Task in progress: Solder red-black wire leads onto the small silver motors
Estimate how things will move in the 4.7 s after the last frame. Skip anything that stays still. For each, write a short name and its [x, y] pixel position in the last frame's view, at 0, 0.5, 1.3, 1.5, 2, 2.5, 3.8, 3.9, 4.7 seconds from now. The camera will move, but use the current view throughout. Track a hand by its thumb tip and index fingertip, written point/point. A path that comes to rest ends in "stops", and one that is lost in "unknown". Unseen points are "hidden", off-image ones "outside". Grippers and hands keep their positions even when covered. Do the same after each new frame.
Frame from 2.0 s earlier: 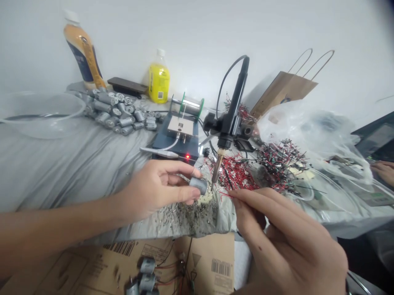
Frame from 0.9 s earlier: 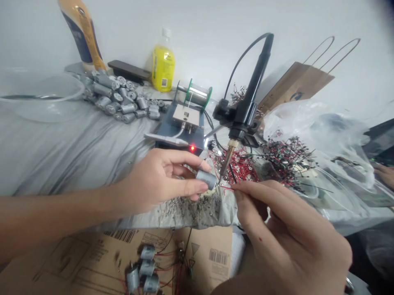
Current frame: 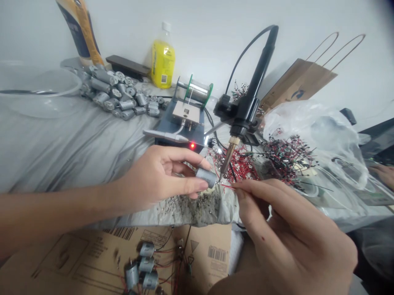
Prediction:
right hand: [240, 194]/[237, 196] [241, 195]/[238, 199] [242, 190]/[239, 194] [241, 191]/[238, 195] [242, 189]/[237, 194] [240, 191]/[237, 195] [240, 190]/[234, 191] stops

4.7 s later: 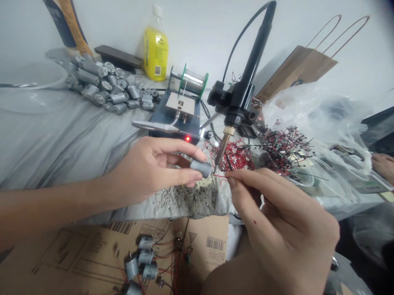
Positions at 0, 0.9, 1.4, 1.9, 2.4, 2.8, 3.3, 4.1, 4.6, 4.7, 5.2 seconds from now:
left hand: [206, 179]/[205, 162] [206, 176]/[205, 161] [206, 174]/[206, 160] [206, 173]/[207, 161] [205, 174]/[205, 161] [207, 173]/[206, 159] [208, 173]/[207, 159] stops

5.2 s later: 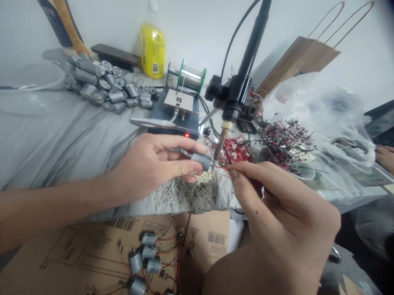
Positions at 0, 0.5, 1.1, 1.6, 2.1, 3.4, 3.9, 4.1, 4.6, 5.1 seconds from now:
left hand: [210, 167]/[208, 153] [207, 167]/[206, 153] [205, 169]/[205, 155] [206, 172]/[205, 157] [208, 168]/[206, 155] [205, 173]/[204, 159] [203, 172]/[205, 159] [203, 172]/[204, 159] [202, 173]/[204, 159] [200, 167]/[202, 155]
right hand: [233, 173]/[230, 175] [236, 173]/[229, 177] [234, 172]/[227, 175] [233, 173]/[223, 178] [232, 172]/[224, 178] [231, 174]/[224, 178] [230, 175]/[221, 182] [231, 176]/[224, 183] [230, 175]/[222, 182] [231, 175]/[221, 181]

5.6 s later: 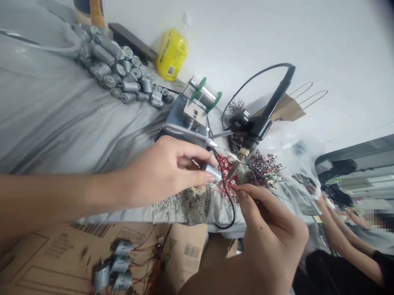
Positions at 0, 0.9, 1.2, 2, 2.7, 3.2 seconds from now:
small silver motor: [212, 173] [215, 181] [211, 177] [207, 179] [194, 169] [194, 167]
red wire lead: [230, 185] [233, 189] [227, 189] [222, 190] [217, 190] [211, 184]
left hand: [214, 179]/[219, 169] [216, 188]/[219, 176] [215, 179]/[212, 171] [204, 182]/[204, 173] [196, 166]/[188, 160] [197, 167]/[189, 154]
right hand: [240, 192]/[236, 192] [246, 192]/[238, 192] [241, 195]/[234, 194] [237, 194]/[224, 196] [291, 192]/[294, 193] [268, 178]/[270, 175]

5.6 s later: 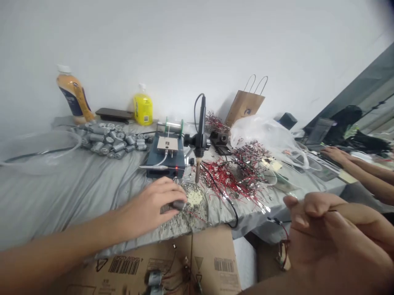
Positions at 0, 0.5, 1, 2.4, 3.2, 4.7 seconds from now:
red-black wire lead with small green board: [284, 239] [275, 230] [267, 223] [263, 219] [260, 215] [251, 213]
solder feed tube with metal nozzle: [157, 167] [153, 177] hidden [167, 190] stops
left hand: [179, 215]/[186, 211] [144, 173]/[151, 177] unknown

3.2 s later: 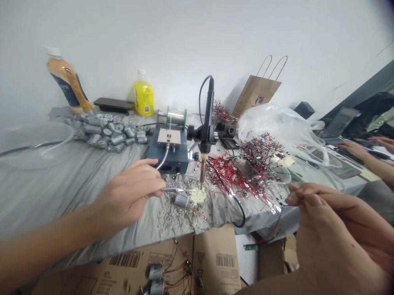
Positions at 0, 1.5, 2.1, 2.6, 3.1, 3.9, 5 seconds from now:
red-black wire lead with small green board: [277, 225] [266, 221] [306, 225] [286, 274] outside hidden [221, 224]
solder feed tube with metal nozzle: [170, 189] [171, 190] [169, 181] [169, 178] [169, 179] [166, 182] [161, 184]
left hand: [151, 182]/[162, 194] [153, 183]/[163, 195] [146, 177]/[159, 188] [144, 175]/[157, 186] [145, 177]/[156, 187] [146, 180]/[157, 183] [182, 200]/[184, 197]
right hand: [305, 197]/[311, 203] [293, 193]/[300, 198] [349, 209]/[351, 214] [332, 218]/[316, 216] [244, 251]/[231, 247] unknown

